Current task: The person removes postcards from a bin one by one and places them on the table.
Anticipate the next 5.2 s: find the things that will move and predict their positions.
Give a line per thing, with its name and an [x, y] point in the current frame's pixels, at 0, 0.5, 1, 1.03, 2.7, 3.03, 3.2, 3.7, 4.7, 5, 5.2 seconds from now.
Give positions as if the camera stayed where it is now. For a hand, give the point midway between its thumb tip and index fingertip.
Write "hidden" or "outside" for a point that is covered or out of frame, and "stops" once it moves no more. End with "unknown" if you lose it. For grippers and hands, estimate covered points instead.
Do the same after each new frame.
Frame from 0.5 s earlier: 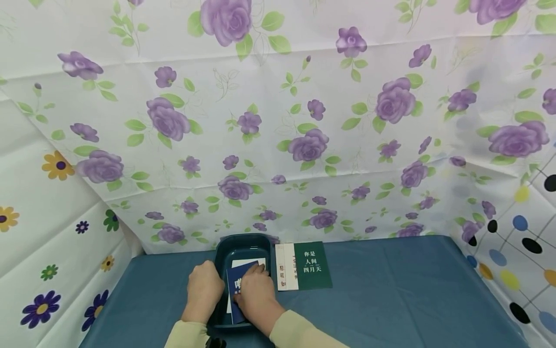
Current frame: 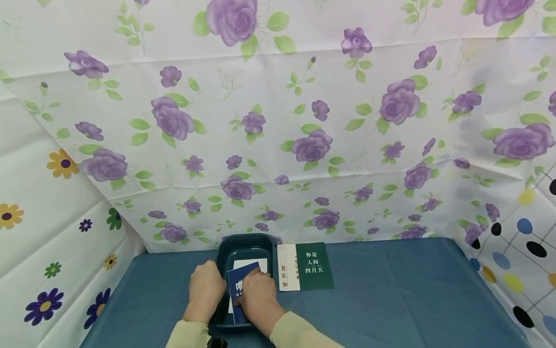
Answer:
blue postcard reading 唯有热爱: [246, 291] [243, 290] [242, 290] [242, 290] [261, 255] [277, 246] [285, 243] [304, 242] [330, 252] [328, 258] [327, 259]
right hand: [246, 282] [244, 279] [247, 280] [247, 280] [266, 253] [286, 247] [291, 243] [307, 235] [337, 249] [334, 254] [333, 255]

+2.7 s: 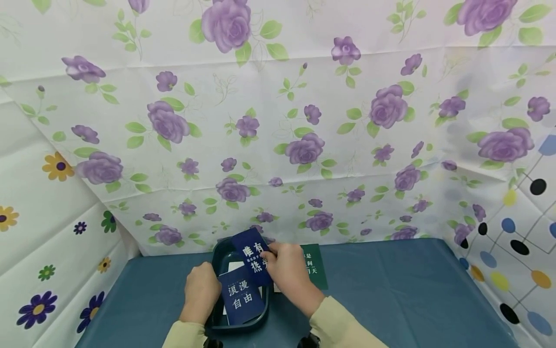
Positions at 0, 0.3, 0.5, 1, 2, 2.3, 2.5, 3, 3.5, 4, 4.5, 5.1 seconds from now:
blue postcard reading 唯有热爱: [255, 256] [271, 247] [279, 243] [298, 242] [323, 252] [322, 258] [321, 259] [320, 263] stops
right hand: [261, 254] [280, 247] [285, 244] [301, 236] [330, 250] [328, 255] [327, 256] [327, 260] [326, 262] [325, 261] [324, 261] [320, 249]

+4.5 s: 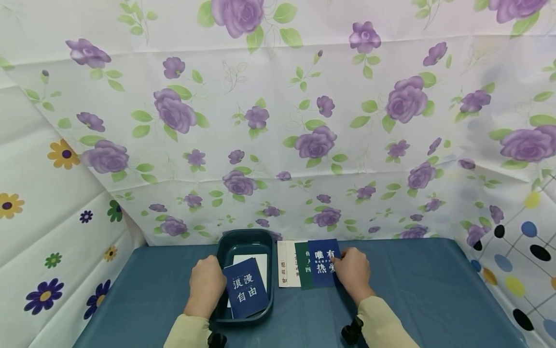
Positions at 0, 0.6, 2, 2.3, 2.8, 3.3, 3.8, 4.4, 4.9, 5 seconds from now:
right hand: [330, 259] [326, 246] [246, 268] [245, 274] [242, 284] [243, 285] [244, 283] [247, 276] stops

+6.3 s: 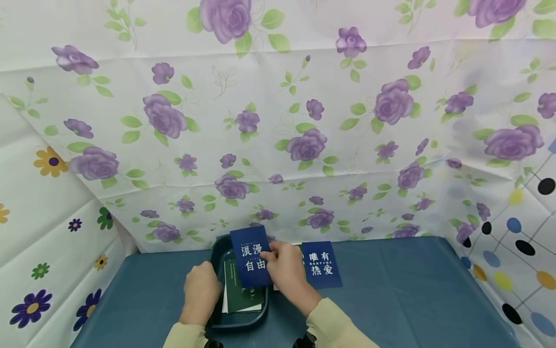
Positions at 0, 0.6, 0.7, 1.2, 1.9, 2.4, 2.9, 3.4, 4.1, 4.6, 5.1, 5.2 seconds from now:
blue postcard reading 浪漫自由: [252, 256] [275, 246] [279, 244] [318, 234] [335, 256] [332, 260] stops
right hand: [260, 251] [281, 240] [287, 237] [324, 229] [343, 252] [339, 256] [338, 259] [337, 259] [338, 258] [338, 256] [335, 251] [330, 247]

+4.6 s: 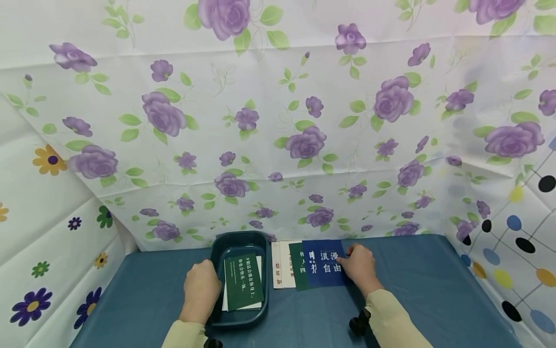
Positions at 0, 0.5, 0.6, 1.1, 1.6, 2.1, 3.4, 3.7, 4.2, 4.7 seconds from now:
right hand: [338, 254] [335, 250] [330, 245] [281, 239] [246, 255] [237, 271] [238, 284] [236, 282] [238, 272] [246, 271]

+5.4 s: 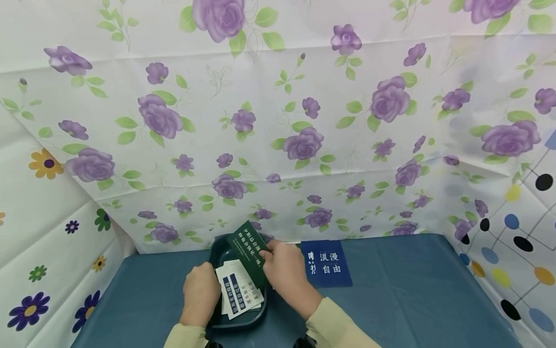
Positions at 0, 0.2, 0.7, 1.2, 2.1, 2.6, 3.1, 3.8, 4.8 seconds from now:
green postcard with two lines of small text: [251, 254] [264, 245] [302, 231] [334, 230] [342, 255] [342, 258] stops
right hand: [260, 251] [273, 240] [309, 233] [339, 231] [350, 254] [348, 257] stops

